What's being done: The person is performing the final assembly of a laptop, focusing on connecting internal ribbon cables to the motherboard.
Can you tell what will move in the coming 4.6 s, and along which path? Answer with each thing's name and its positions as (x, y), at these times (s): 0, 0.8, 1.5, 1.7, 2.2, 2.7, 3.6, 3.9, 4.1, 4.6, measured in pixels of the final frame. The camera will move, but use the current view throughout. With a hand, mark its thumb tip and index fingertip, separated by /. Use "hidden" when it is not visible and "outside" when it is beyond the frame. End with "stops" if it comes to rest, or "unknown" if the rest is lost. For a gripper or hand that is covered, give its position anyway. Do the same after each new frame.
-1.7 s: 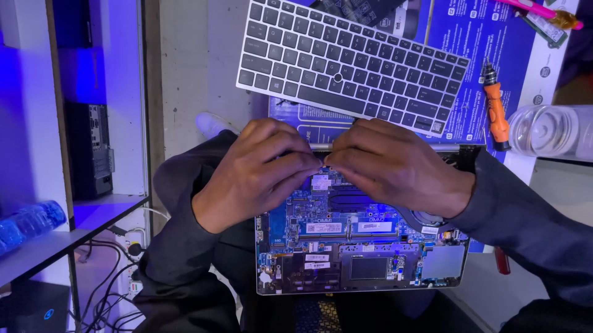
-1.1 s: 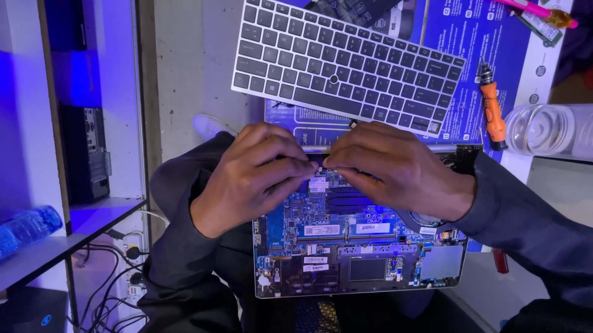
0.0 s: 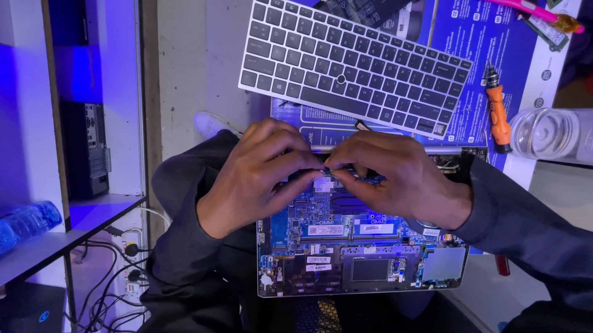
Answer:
left hand: (323, 175)/(319, 163) (319, 171)/(313, 166) (320, 173)/(313, 171) stops
right hand: (337, 179)/(327, 164) (335, 172)/(332, 160) (334, 171)/(329, 159) (335, 169)/(330, 160) (331, 170)/(332, 160) (335, 167)/(334, 162) (337, 166)/(337, 162) stops

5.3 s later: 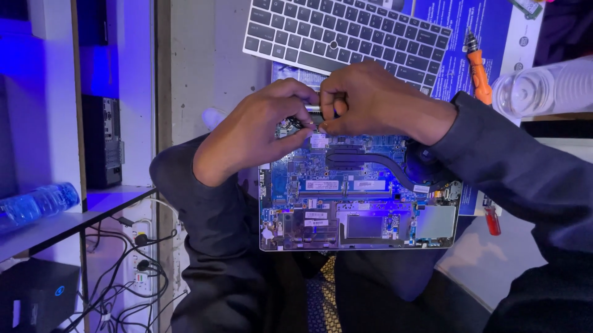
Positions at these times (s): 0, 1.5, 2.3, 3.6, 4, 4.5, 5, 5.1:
right hand: (327, 131)/(331, 121) (337, 116)/(326, 113) (334, 123)/(323, 127) (326, 130)/(324, 129) (331, 117)/(328, 116) (329, 128)/(329, 121) stops

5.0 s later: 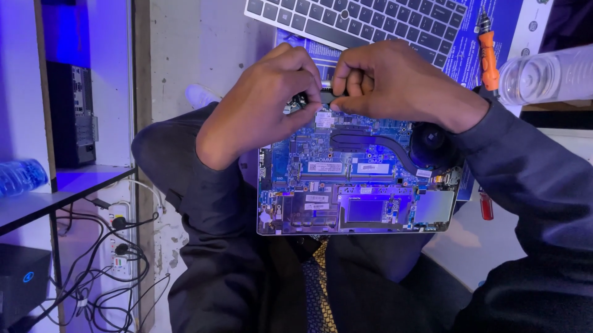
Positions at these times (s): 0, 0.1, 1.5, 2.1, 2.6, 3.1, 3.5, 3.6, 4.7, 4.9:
thin black laptop cable: (325, 105) (325, 106) (327, 106) (315, 105) (300, 102) (301, 100) (300, 100) (300, 99) (300, 90) (300, 92)
left hand: (321, 105)/(317, 103) (320, 104)/(316, 104) (316, 104)/(313, 107) (303, 98)/(309, 94) (281, 111)/(283, 89) (286, 102)/(283, 96) (283, 106)/(277, 102) (281, 102)/(277, 97) (292, 87)/(292, 77) (290, 89)/(286, 80)
right hand: (336, 108)/(340, 100) (336, 108)/(339, 100) (339, 110)/(341, 101) (335, 107)/(341, 103) (333, 109)/(339, 102) (335, 107)/(341, 103) (333, 108)/(341, 104) (336, 108)/(340, 104) (307, 107)/(311, 91) (308, 107)/(310, 98)

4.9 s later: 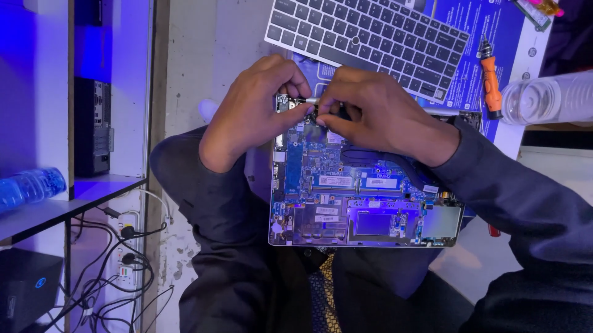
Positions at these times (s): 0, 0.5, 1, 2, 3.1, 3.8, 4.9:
left hand: (305, 106)/(302, 98) (303, 107)/(300, 99) (300, 108)/(298, 100) (306, 117)/(302, 101) (305, 114)/(304, 106) (300, 111)/(306, 106) (307, 125)/(307, 111)
right hand: (321, 123)/(323, 115) (324, 125)/(313, 115) (323, 123)/(314, 118) (327, 128)/(312, 121) (322, 129)/(314, 122) (322, 129)/(306, 120) (337, 126)/(333, 119)

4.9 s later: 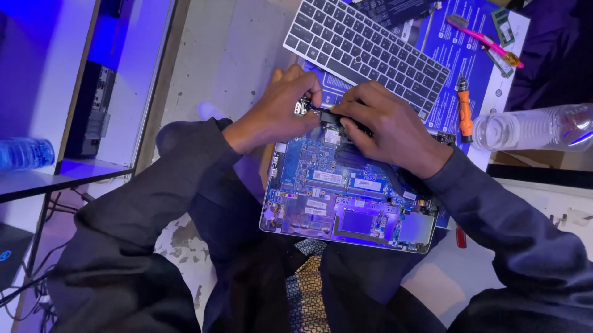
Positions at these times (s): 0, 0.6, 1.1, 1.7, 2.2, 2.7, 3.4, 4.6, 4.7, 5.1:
right hand: (340, 120)/(336, 115) (333, 129)/(325, 125) (334, 132)/(323, 128) (332, 132)/(322, 126) (333, 133)/(322, 126) (330, 132)/(317, 119) (329, 132)/(319, 121) (330, 138)/(321, 126) stops

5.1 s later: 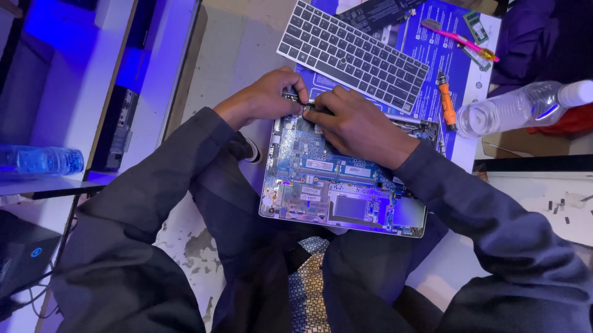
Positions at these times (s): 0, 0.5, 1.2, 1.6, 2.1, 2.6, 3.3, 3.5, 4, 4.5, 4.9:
thin black laptop cable: (305, 106) (304, 106) (311, 108) (312, 106) (307, 106) (305, 109) (304, 105) (305, 103) (300, 98) (297, 96) (295, 97)
right hand: (318, 126)/(307, 118) (317, 124)/(306, 116) (340, 116)/(327, 109) (336, 120)/(328, 115) (328, 119)/(318, 114) (314, 120)/(314, 111) (307, 108)/(310, 105) (309, 107)/(310, 105) (298, 104)/(307, 105) (299, 88)/(306, 100) (296, 98)/(305, 102)

